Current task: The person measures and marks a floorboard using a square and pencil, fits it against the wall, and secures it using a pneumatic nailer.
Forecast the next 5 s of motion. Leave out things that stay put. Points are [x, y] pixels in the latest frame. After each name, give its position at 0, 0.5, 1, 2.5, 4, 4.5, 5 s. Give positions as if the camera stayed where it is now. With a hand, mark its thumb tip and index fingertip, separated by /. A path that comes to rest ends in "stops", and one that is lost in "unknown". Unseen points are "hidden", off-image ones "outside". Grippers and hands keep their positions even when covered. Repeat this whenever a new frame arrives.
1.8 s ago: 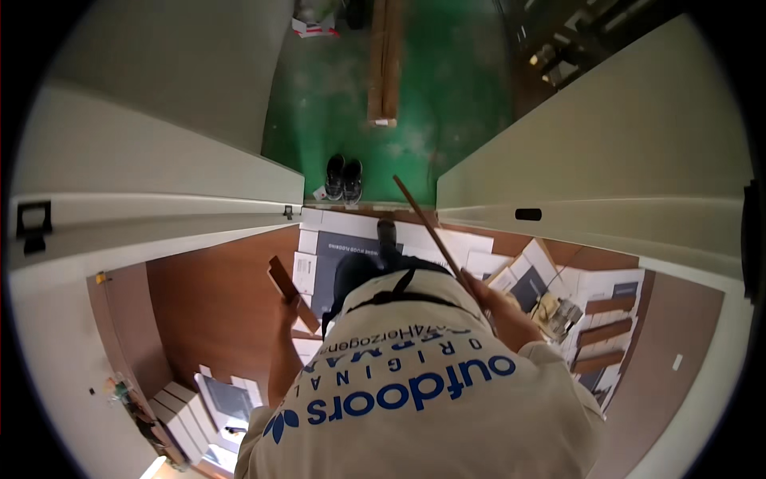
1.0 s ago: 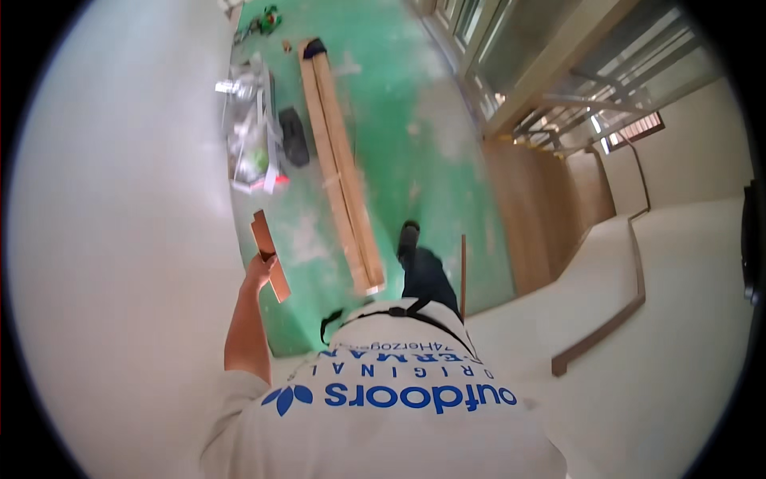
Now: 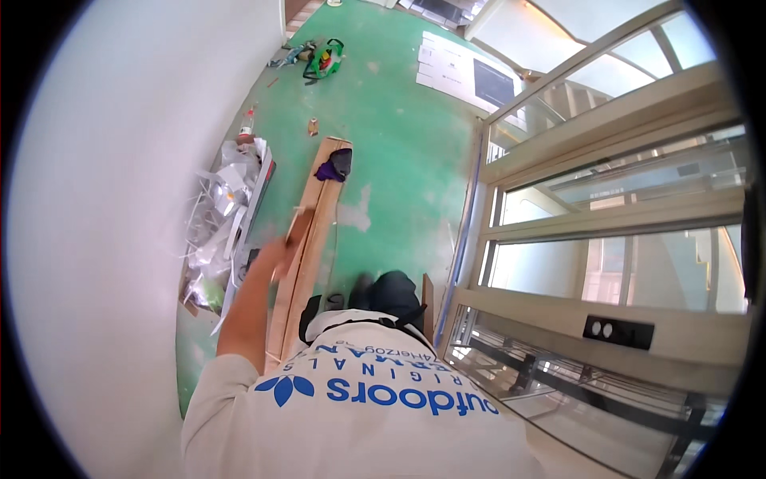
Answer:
short notched wooden floorboard: [291, 243] [317, 184] [359, 45] outside outside [159, 0] outside
long wooden floorboard: [427, 311] [467, 165] [460, 58] outside outside outside outside
left hand: [293, 246]/[286, 238] [319, 184]/[310, 177] [363, 43]/[356, 45] outside outside outside/[158, 2] outside
right hand: [438, 331]/[426, 337] [479, 175]/[470, 191] [472, 66]/[466, 79] outside outside outside outside

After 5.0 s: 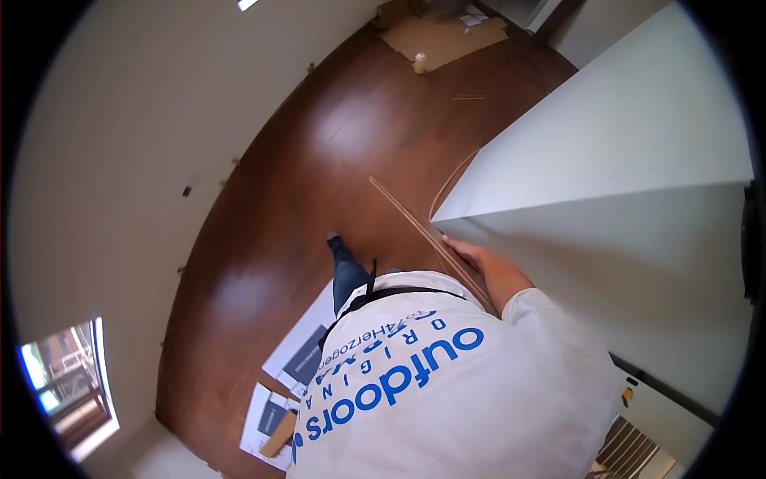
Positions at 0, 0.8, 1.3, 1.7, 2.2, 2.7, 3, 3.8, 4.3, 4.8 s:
short notched wooden floorboard: [324, 305] [292, 87] [378, 21] outside [558, 22] [601, 67] [632, 97] [671, 153] [642, 224] [641, 207]
long wooden floorboard: [431, 239] [453, 115] [500, 58] [550, 55] [579, 68] [615, 103] [629, 130] [637, 147] [592, 198] [578, 208]
left hand: [340, 351]/[338, 353] [295, 94]/[291, 98] [372, 25]/[367, 28] outside/[484, 1] [556, 17]/[548, 16] [600, 58]/[593, 56] [634, 92]/[628, 90] [674, 155]/[670, 149] [644, 220]/[644, 220] [644, 211]/[643, 209]
right hand: [445, 232]/[447, 236] [456, 134]/[441, 151] [495, 80]/[480, 96] [539, 70]/[527, 75] [568, 70]/[550, 72] [601, 102]/[593, 90] [610, 118]/[605, 106] [638, 131]/[632, 121] [588, 194]/[582, 189] [574, 201]/[567, 198]

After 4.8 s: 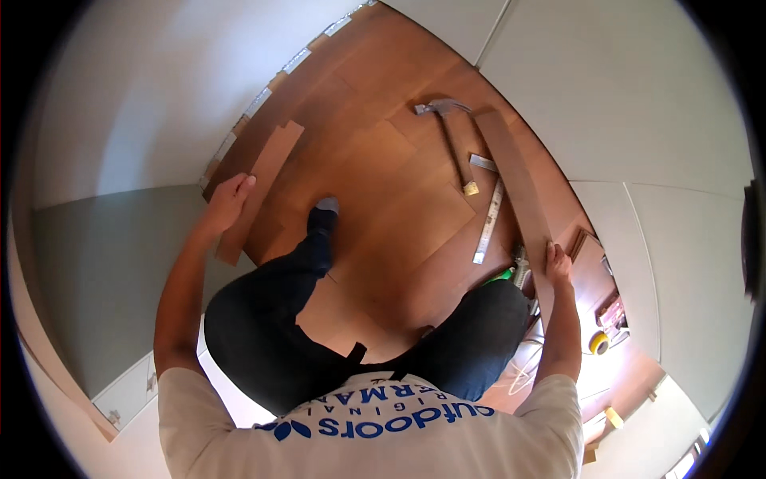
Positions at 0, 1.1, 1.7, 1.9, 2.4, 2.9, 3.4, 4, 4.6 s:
short notched wooden floorboard: [260, 192] [310, 99] [312, 35] [304, 35] [312, 35] [327, 25] stops
long wooden floorboard: [530, 222] hidden [473, 98] stops
left hand: [251, 176]/[249, 186] [315, 116]/[312, 112] [307, 39]/[308, 34] [277, 74]/[274, 73] [280, 69]/[282, 77] [291, 54]/[295, 68] [292, 52]/[291, 71] [296, 52]/[296, 70] [299, 52]/[298, 69]
right hand: [549, 243]/[551, 248] [389, 55]/[393, 45] [386, 61]/[393, 47] stops

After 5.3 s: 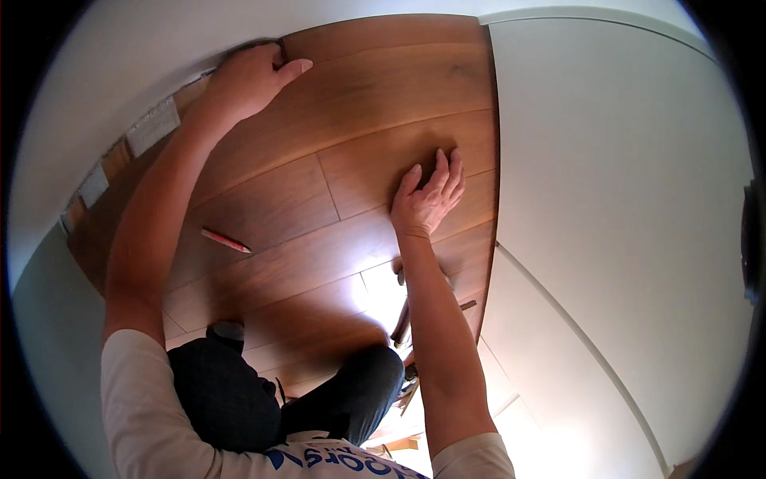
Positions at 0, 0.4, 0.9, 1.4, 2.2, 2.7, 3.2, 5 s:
white cabinet door: [604, 165] [604, 165] [604, 165] [604, 165] [504, 263] [466, 210] [636, 83] outside
left hand: [308, 59]/[274, 68] [318, 138]/[317, 86] [336, 134]/[336, 75] [276, 195]/[285, 145] [216, 278]/[223, 251] [374, 417]/[426, 410] [548, 414]/[640, 420] unknown
right hand: [420, 168]/[442, 151] [423, 170]/[445, 154] [417, 171]/[442, 153] [416, 158]/[444, 144] [594, 296]/[605, 310] [506, 358]/[545, 365] [453, 434]/[485, 442] [354, 452]/[375, 433]

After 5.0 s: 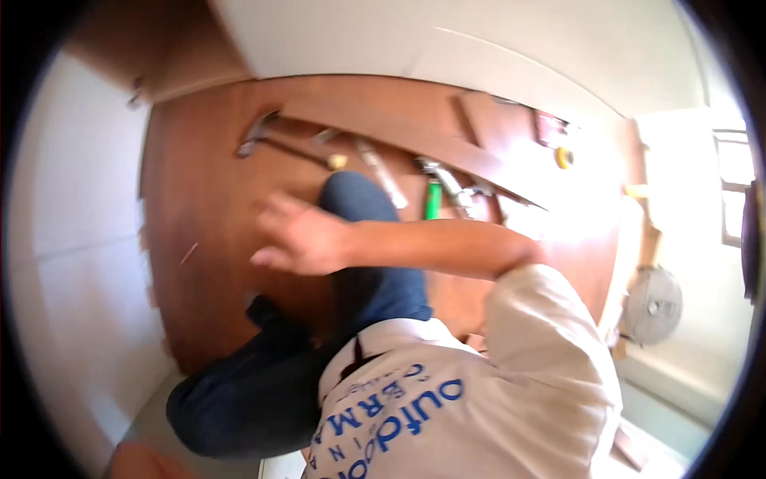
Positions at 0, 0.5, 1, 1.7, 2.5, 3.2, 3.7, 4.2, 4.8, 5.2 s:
long wooden floorboard: [425, 141] [425, 141] [425, 141] [425, 141] [425, 141] [425, 141] [425, 141] [411, 133] [441, 85] [570, 84]
right hand: [269, 261]/[263, 224] [134, 324]/[124, 307] [318, 255]/[302, 240] [259, 202]/[248, 186] [271, 209]/[258, 198] [275, 209]/[261, 197] [264, 198]/[250, 188] [413, 154]/[415, 113] [474, 143]/[486, 96] [637, 64]/[634, 37]

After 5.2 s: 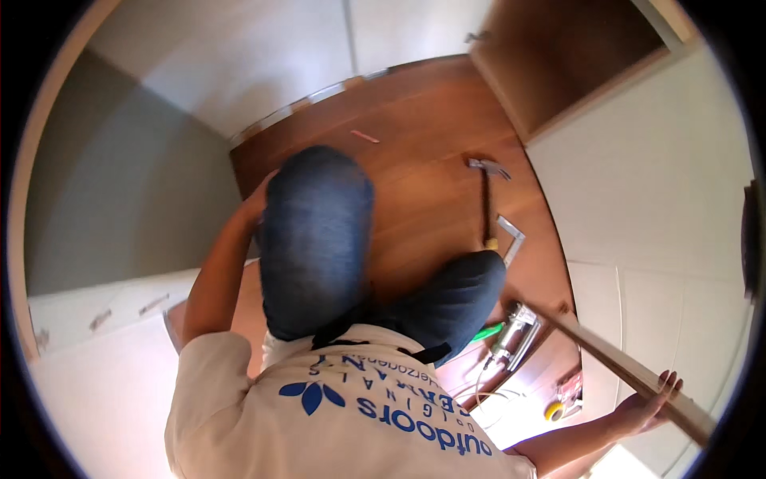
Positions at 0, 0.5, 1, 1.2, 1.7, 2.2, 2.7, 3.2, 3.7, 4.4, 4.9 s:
long wooden floorboard: [628, 369] [558, 196] [486, 189] [473, 173] [435, 139] [379, 83] [343, 108] [352, 107] [351, 102] [357, 105] [368, 96]
red pencil: [365, 137] [365, 137] [365, 137] [365, 137] [365, 137] [365, 137] [365, 137] [365, 137] [365, 137] [402, 133] [406, 108]
left hand: [301, 194]/[310, 173] [368, 146]/[355, 101] [333, 173]/[336, 154] [342, 164]/[351, 116] [319, 155]/[321, 104] [316, 118]/[311, 82] [326, 119]/[321, 89] [326, 123]/[320, 95] [317, 130]/[314, 100] [313, 131]/[311, 103] [365, 108]/[365, 83]
right hand: [666, 390]/[679, 381] [623, 251]/[608, 231] [521, 213]/[518, 204] [489, 192]/[483, 191] [435, 132]/[425, 126] unknown

